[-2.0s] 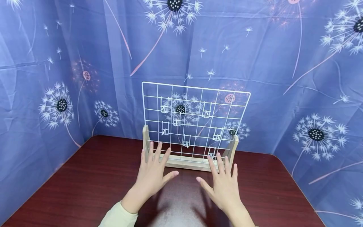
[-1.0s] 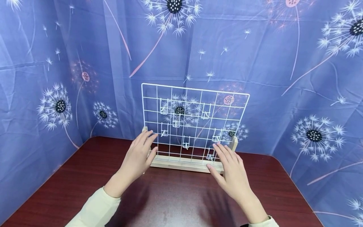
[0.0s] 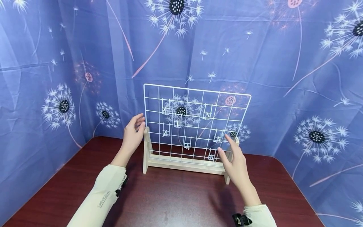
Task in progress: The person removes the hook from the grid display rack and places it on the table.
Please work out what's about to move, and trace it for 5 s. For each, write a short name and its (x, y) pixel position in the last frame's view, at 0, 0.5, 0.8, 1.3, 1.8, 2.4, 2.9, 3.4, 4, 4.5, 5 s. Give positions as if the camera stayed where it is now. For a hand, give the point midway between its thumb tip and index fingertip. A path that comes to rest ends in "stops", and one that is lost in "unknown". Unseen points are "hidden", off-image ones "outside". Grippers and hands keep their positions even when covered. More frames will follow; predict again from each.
white wire hook: (218, 138) (218, 138) (218, 138) (218, 138) (217, 138) (218, 137) (217, 136) (215, 136) (217, 144) (218, 148) (221, 155)
right hand: (224, 142) (224, 140) (223, 139) (220, 139) (220, 139) (219, 137) (219, 138) (217, 138) (220, 147) (222, 151) (225, 158)

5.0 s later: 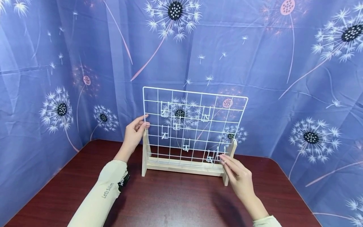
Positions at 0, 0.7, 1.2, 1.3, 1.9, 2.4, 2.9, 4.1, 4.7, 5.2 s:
white wire hook: (220, 156) (220, 165) (217, 176) (217, 176) (216, 180) (215, 184) (216, 185) (214, 189) stops
right hand: (223, 159) (224, 171) (220, 182) (220, 183) (219, 186) (218, 191) (218, 193) (218, 200) (214, 195) (215, 181)

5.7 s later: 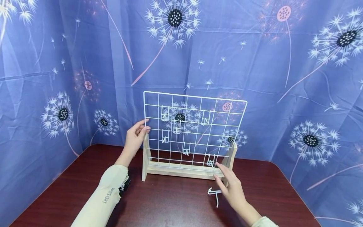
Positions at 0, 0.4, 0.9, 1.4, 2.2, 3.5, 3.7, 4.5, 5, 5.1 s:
right hand: (217, 169) (216, 165) (215, 164) (212, 164) (214, 162) (217, 158) (217, 158) (213, 164) (210, 169) (209, 171)

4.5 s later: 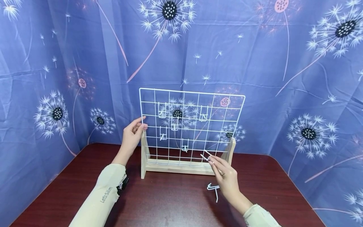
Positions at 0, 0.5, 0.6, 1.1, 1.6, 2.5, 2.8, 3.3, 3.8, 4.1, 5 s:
white wire hook: (209, 158) (205, 161) (205, 162) (199, 172) (197, 178) (196, 184) (195, 184) (195, 187) (194, 188) stops
right hand: (212, 161) (208, 166) (207, 167) (203, 176) (199, 183) (197, 188) (197, 189) (197, 193) (198, 197) (198, 198) (200, 169)

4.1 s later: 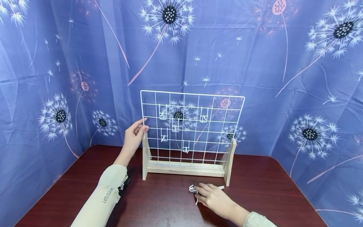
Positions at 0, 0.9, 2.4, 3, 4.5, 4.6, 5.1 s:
right hand: (200, 199) (200, 169) (210, 123) (206, 118) (207, 113) (207, 114) (207, 119)

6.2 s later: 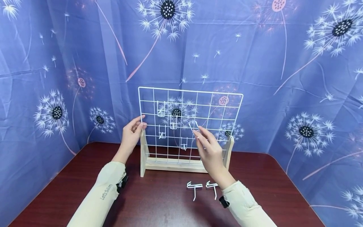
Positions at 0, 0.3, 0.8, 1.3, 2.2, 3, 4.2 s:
white wire hook: (195, 130) (191, 137) (184, 147) (181, 155) (180, 169) (176, 179) (174, 185)
right hand: (197, 135) (193, 142) (187, 154) (183, 162) (183, 175) (178, 184) (177, 191)

